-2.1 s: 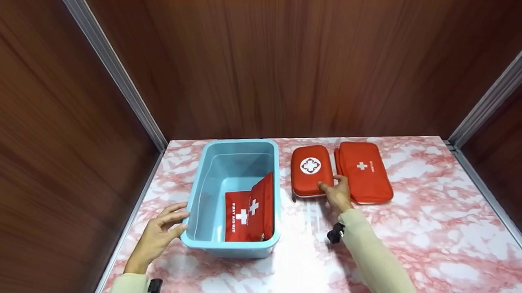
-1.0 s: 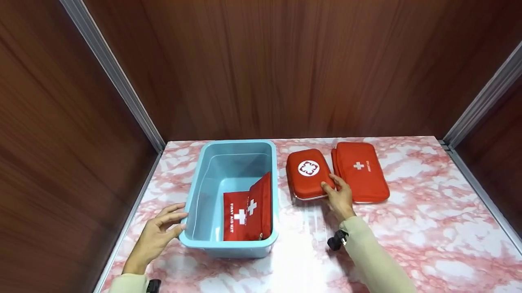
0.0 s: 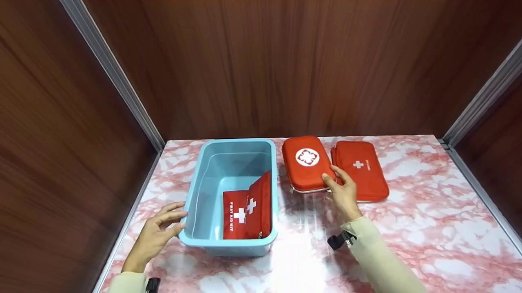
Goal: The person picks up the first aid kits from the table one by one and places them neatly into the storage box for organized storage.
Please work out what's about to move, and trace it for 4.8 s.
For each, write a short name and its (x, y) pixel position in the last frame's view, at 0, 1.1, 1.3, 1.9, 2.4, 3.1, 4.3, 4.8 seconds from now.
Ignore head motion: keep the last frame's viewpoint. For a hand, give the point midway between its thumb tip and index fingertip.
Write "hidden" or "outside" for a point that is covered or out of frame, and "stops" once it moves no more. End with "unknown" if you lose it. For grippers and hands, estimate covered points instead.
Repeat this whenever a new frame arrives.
red hard-shell first aid case with round white emblem: (308, 162) (302, 153) (299, 153) (286, 157) (270, 160) (251, 165) (232, 172) (233, 198)
right hand: (332, 168) (330, 160) (328, 159) (315, 162) (299, 164) (279, 166) (256, 169) (254, 174)

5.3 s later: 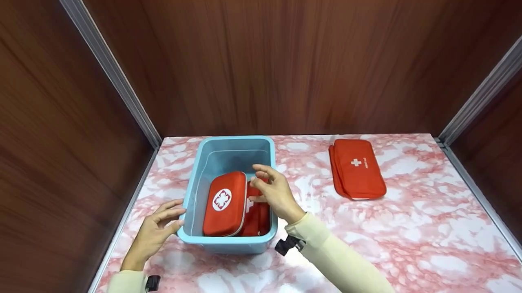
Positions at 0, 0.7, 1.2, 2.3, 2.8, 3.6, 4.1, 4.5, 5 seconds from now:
right hand: (256, 170) (273, 165) (289, 164) (318, 164) (329, 164) (347, 165) (358, 168) (366, 170) (376, 172)

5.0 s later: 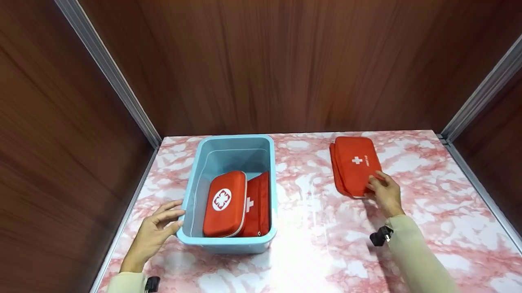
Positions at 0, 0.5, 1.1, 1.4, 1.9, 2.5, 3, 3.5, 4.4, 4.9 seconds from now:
large red fabric first aid bag with small white cross: (358, 166) (358, 166) (358, 166) (358, 166) (357, 166) (356, 166) (355, 163) (354, 160) (352, 152) (350, 150)
right hand: (377, 170) (385, 173) (391, 178) (389, 182) (383, 180) (379, 177) (378, 173) (380, 168) (383, 161) (383, 159)

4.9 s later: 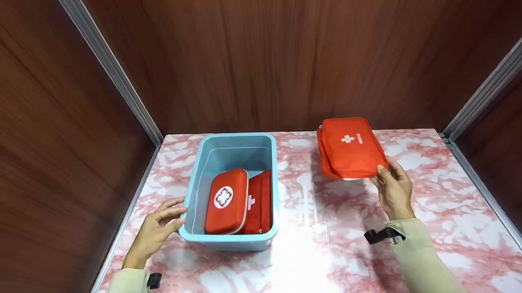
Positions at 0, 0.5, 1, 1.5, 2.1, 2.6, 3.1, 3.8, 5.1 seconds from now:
large red fabric first aid bag with small white cross: (352, 148) (349, 145) (343, 142) (335, 142) (318, 147) (304, 149) (290, 156) (271, 164) (243, 174)
right hand: (384, 158) (385, 156) (381, 155) (377, 155) (361, 157) (347, 158) (333, 163) (313, 168) (278, 175)

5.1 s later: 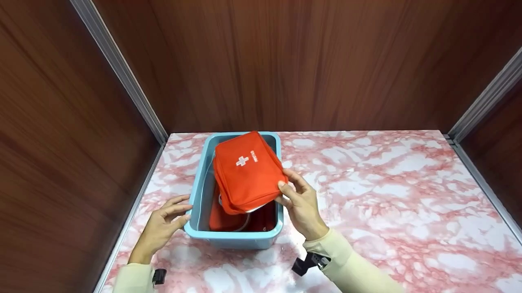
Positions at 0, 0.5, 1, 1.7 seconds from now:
large red fabric first aid bag with small white cross: (249, 172) (244, 175) (234, 184) (234, 184)
right hand: (283, 173) (275, 174) (267, 184) (279, 179)

